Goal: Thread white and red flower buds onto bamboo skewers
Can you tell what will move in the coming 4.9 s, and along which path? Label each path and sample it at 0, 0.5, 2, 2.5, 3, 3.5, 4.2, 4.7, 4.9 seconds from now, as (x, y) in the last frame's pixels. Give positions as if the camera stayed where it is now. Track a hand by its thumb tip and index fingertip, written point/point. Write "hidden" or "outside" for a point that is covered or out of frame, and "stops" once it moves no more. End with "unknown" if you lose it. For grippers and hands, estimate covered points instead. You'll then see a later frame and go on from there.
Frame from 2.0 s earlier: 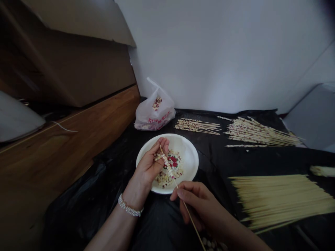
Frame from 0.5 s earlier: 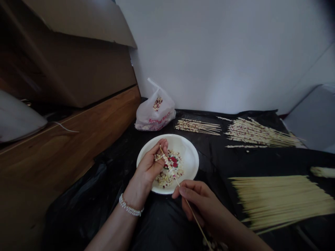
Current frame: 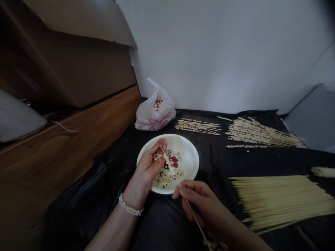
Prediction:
bamboo skewer with flower buds: (177, 183) (178, 183) (180, 181) (182, 173) (187, 154) (183, 162) (181, 166) stops
left hand: (168, 156)/(165, 140) (169, 157)/(167, 140) (163, 147)/(160, 138) (160, 150)/(159, 138) (155, 144)/(157, 138) (156, 146)/(156, 136) (158, 144)/(158, 136) (158, 143)/(157, 138) (159, 144)/(159, 138)
right hand: (175, 186)/(173, 199) (176, 186)/(173, 200) (180, 185)/(176, 199) (184, 175)/(180, 188) (197, 170)/(187, 164) (187, 171)/(182, 177) (187, 176)/(179, 181) stops

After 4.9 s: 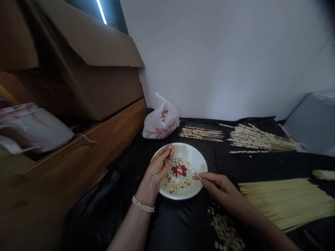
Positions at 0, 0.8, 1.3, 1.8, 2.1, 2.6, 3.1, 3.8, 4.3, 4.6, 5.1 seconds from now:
bamboo skewer with flower buds: (191, 169) (190, 162) (189, 164) (189, 163) (190, 161) (188, 163) (190, 162) (192, 162) (191, 162) stops
handful of small flower buds: (166, 162) (168, 155) (168, 155) (168, 154) (168, 154) stops
left hand: (170, 151)/(170, 146) (171, 146)/(170, 141) (171, 146)/(170, 143) (172, 147)/(171, 142) (174, 145)/(171, 143) (173, 143)/(173, 141) (179, 145)/(179, 145) (173, 151)/(173, 143) (172, 147)/(172, 143) stops
right hand: (199, 178)/(191, 183) (200, 170)/(192, 171) (199, 173)/(190, 174) (198, 171)/(190, 173) (198, 171)/(190, 172) (199, 172)/(190, 172) (200, 174)/(191, 172) (199, 170)/(191, 172) (198, 172)/(191, 172) (197, 174)/(189, 174) (195, 172)/(187, 177)

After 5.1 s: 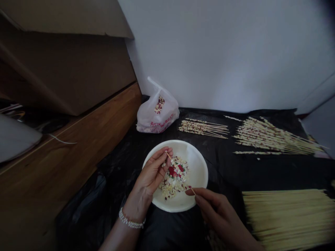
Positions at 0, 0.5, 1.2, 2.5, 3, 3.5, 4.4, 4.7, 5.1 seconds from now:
left hand: (168, 154)/(167, 148) (168, 155)/(167, 149) (164, 149)/(167, 147) (176, 157)/(175, 156) (168, 164)/(167, 146) (165, 153)/(166, 146) stops
right hand: (191, 197)/(182, 196) (193, 197)/(183, 196) (192, 197)/(182, 196) (193, 195)/(182, 195) (195, 192)/(185, 192) (192, 195)/(183, 196) stops

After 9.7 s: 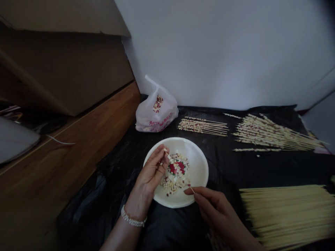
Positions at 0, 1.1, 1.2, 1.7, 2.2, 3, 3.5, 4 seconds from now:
left hand: (165, 153)/(162, 145) (162, 151)/(164, 147) (163, 149)/(166, 147) (170, 154)/(171, 152) (166, 157)/(166, 147) stops

